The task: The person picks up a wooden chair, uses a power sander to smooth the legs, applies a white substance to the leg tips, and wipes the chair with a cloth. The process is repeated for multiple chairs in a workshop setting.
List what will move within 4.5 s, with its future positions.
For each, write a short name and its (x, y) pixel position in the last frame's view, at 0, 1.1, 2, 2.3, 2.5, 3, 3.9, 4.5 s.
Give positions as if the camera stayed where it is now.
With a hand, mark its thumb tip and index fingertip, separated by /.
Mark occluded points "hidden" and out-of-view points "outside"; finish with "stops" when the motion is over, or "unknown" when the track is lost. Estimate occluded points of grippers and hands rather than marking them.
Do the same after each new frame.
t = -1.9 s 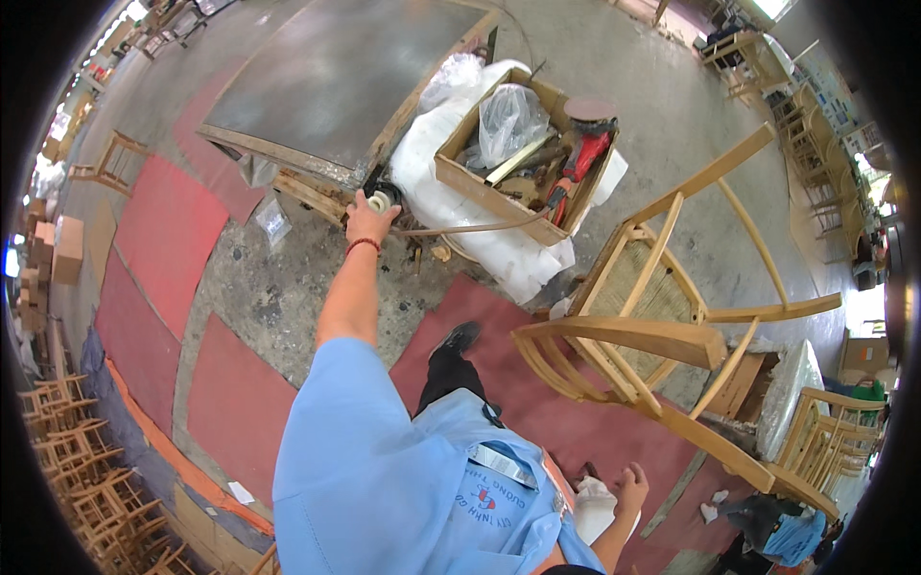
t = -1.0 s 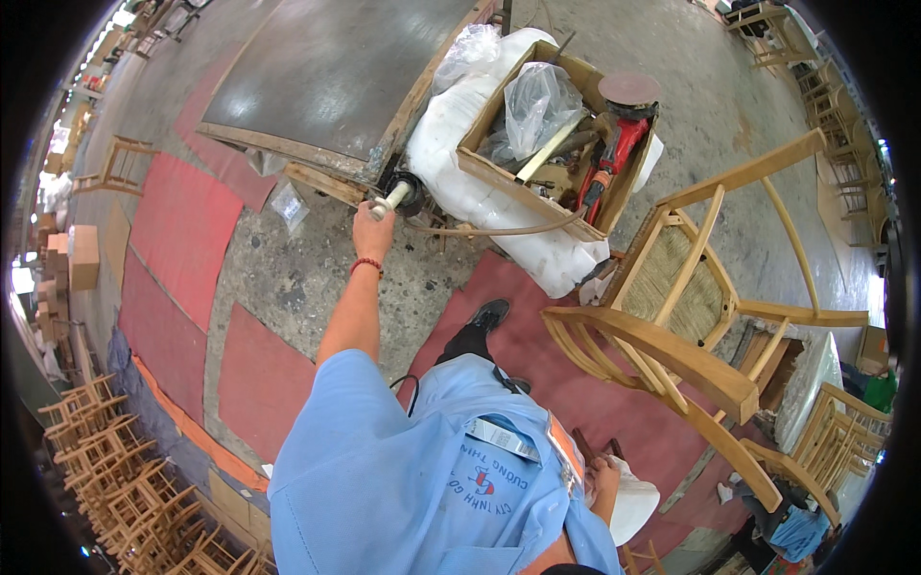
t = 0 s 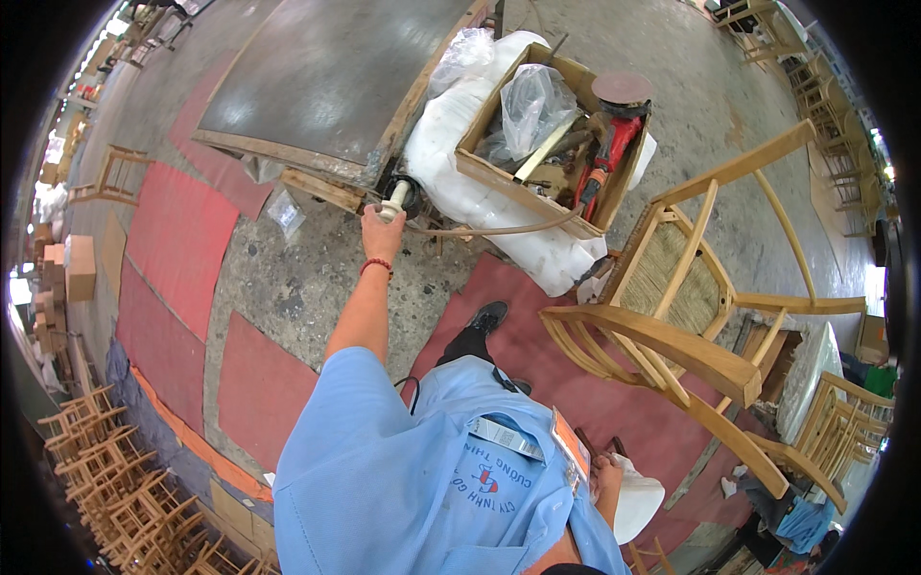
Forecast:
white-handled applicator tool: (394, 200) (395, 209) (409, 208) (410, 204) (411, 203) (413, 201) (414, 202) (410, 208)
left hand: (403, 212)/(378, 206) (400, 228)/(388, 228) (403, 235)/(402, 221) (419, 235)/(412, 223) (422, 234)/(412, 227) (425, 226)/(413, 228) (425, 225)/(411, 229) (394, 247)/(399, 229)
right hand: (599, 458)/(599, 451) (538, 345)/(537, 337) (426, 229)/(433, 224) (430, 223)/(434, 218) (430, 221)/(434, 217) (431, 218)/(436, 214) (434, 219)/(437, 214) (428, 225)/(433, 220)

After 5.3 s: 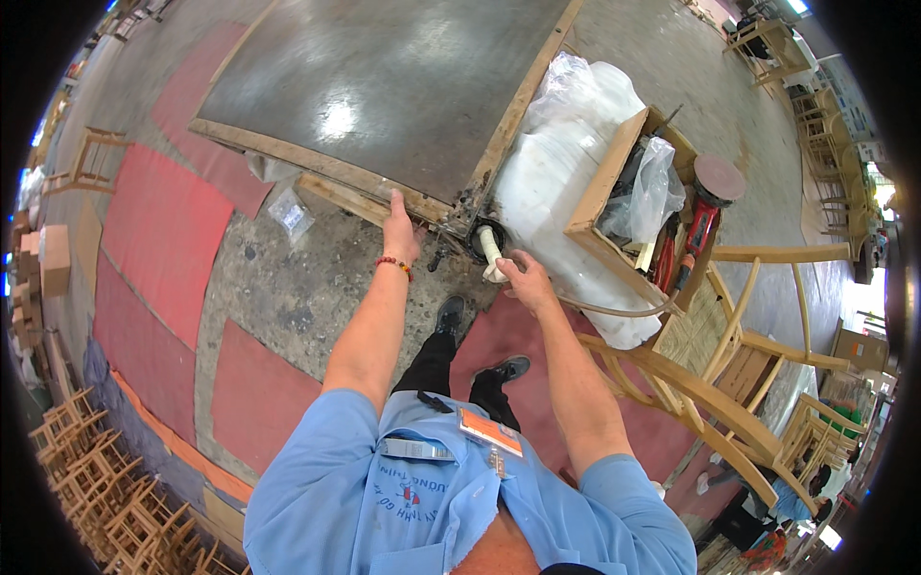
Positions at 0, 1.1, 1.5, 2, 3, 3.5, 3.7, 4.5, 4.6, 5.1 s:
wooden chair with woven seat: (701, 333) (701, 333) (701, 333) (705, 351) (698, 529) (637, 552) (644, 547) (642, 538) (637, 538) (634, 530)
white-handled applicator tool: (491, 253) (508, 273) (508, 273) hidden hidden hidden hidden hidden hidden hidden
left hand: (392, 192)/(410, 199) (626, 368)/(615, 376) (682, 327)/(677, 319) (692, 318)/(681, 320) (812, 484)/(799, 485) (693, 546)/(698, 552) (703, 537)/(707, 532) (718, 535)/(727, 528) (709, 550)/(716, 542) (683, 531)/(676, 529)
right hand: (498, 260)/(512, 251) (612, 479)/(608, 473) (707, 470)/(708, 460) (733, 460)/(746, 453) outside (706, 566)/(698, 573) (717, 558)/(714, 567) outside outside (664, 540)/(662, 541)

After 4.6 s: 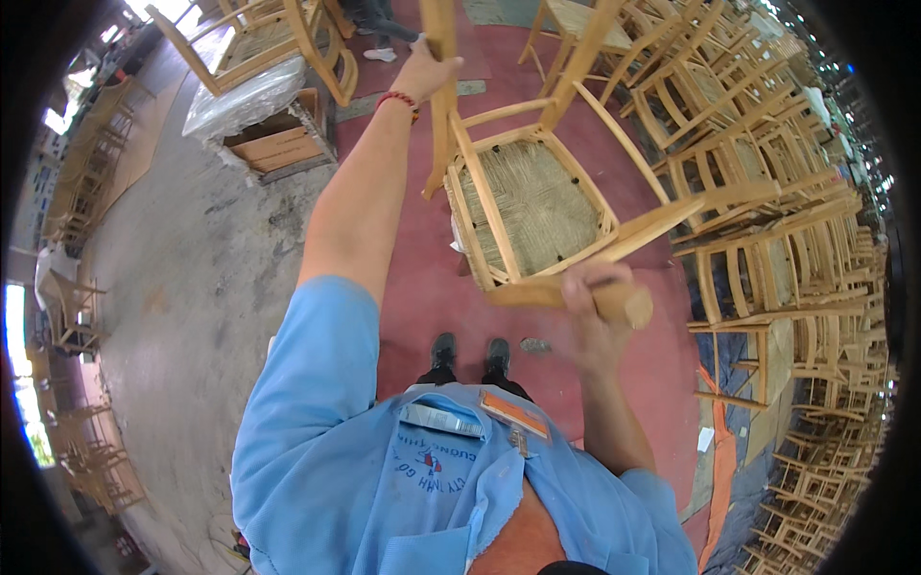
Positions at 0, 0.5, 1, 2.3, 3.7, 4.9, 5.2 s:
wooden chair with woven seat: (530, 204) (547, 207) (584, 248) stops
left hand: (460, 62)/(440, 52) (462, 199)/(470, 198) (464, 325)/(456, 323) (708, 422)/(704, 420) (764, 442)/(762, 441) unknown
right hand: (563, 281)/(586, 277) (490, 306)/(498, 271) (594, 495)/(592, 494) (712, 519)/(708, 518) (777, 498)/(774, 497) (804, 487)/(802, 486) (805, 483)/(804, 483)

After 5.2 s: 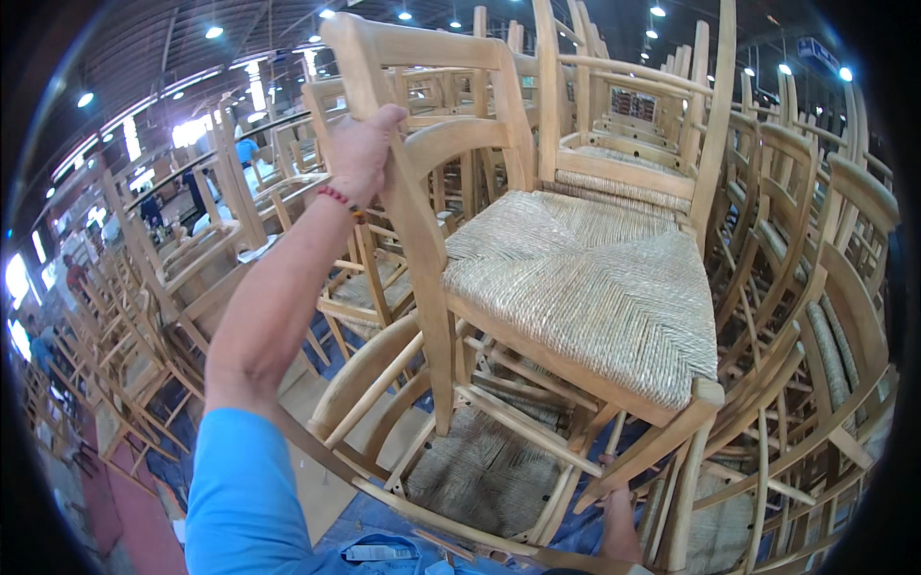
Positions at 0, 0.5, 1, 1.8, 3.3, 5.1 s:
wooden chair with woven seat: (576, 273) (678, 217) (36, 371) hidden hidden hidden
right hand: (605, 455)/(604, 455) (665, 420)/(657, 426) (817, 413)/(785, 423) (61, 437)/(72, 450) unknown

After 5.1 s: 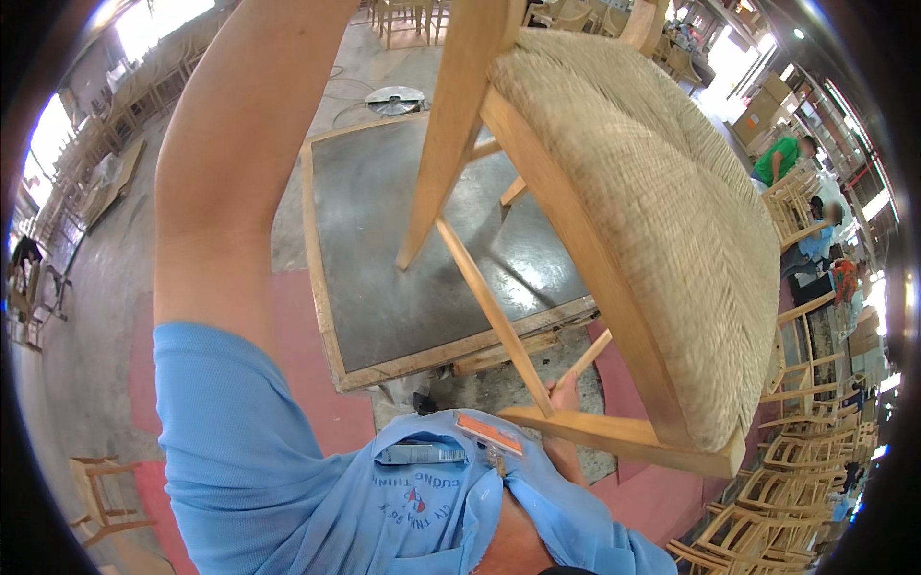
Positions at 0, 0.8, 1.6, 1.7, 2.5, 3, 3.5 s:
wooden chair with woven seat: (633, 230) (500, 79) (470, 48) (472, 45) (483, 48) (489, 58) (528, 74)
right hand: (574, 376)/(560, 378) (565, 231)/(565, 227) (595, 141)/(599, 141) (601, 139)/(604, 139) (644, 89)/(620, 93) (653, 83)/(623, 79) (743, 178)/(732, 152)

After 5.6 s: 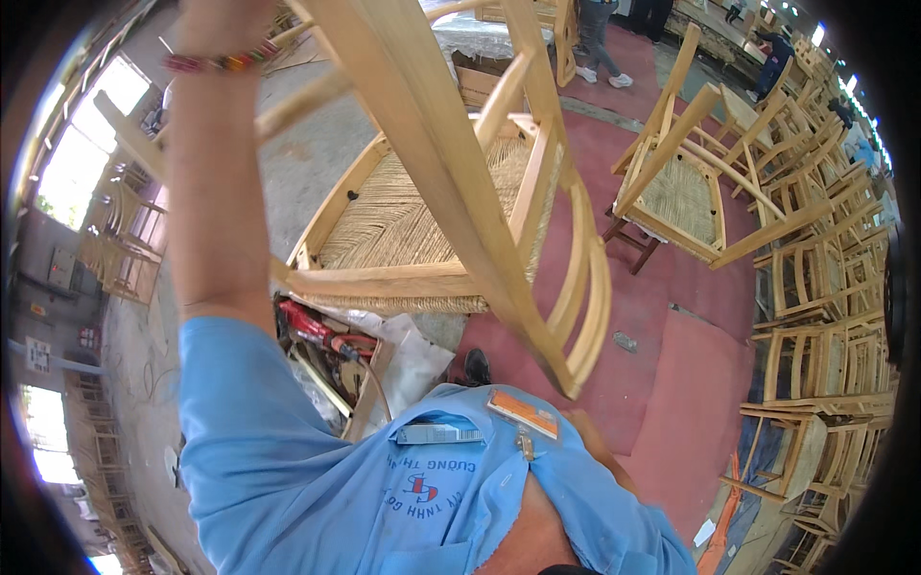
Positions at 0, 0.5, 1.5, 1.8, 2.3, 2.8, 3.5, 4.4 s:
wooden chair with woven seat: (424, 208) (438, 218) stops
red power sander: (307, 323) (307, 323) (307, 323) (305, 319) (290, 313) (545, 149) (420, 184) (622, 19)
right hand: (556, 417)/(559, 414) (594, 397)/(593, 393) (607, 338)/(605, 342) (565, 321)/(566, 324) (443, 329)/(397, 276) (545, 158)/(519, 134) (457, 191)/(421, 154) (598, 23)/(603, 14)

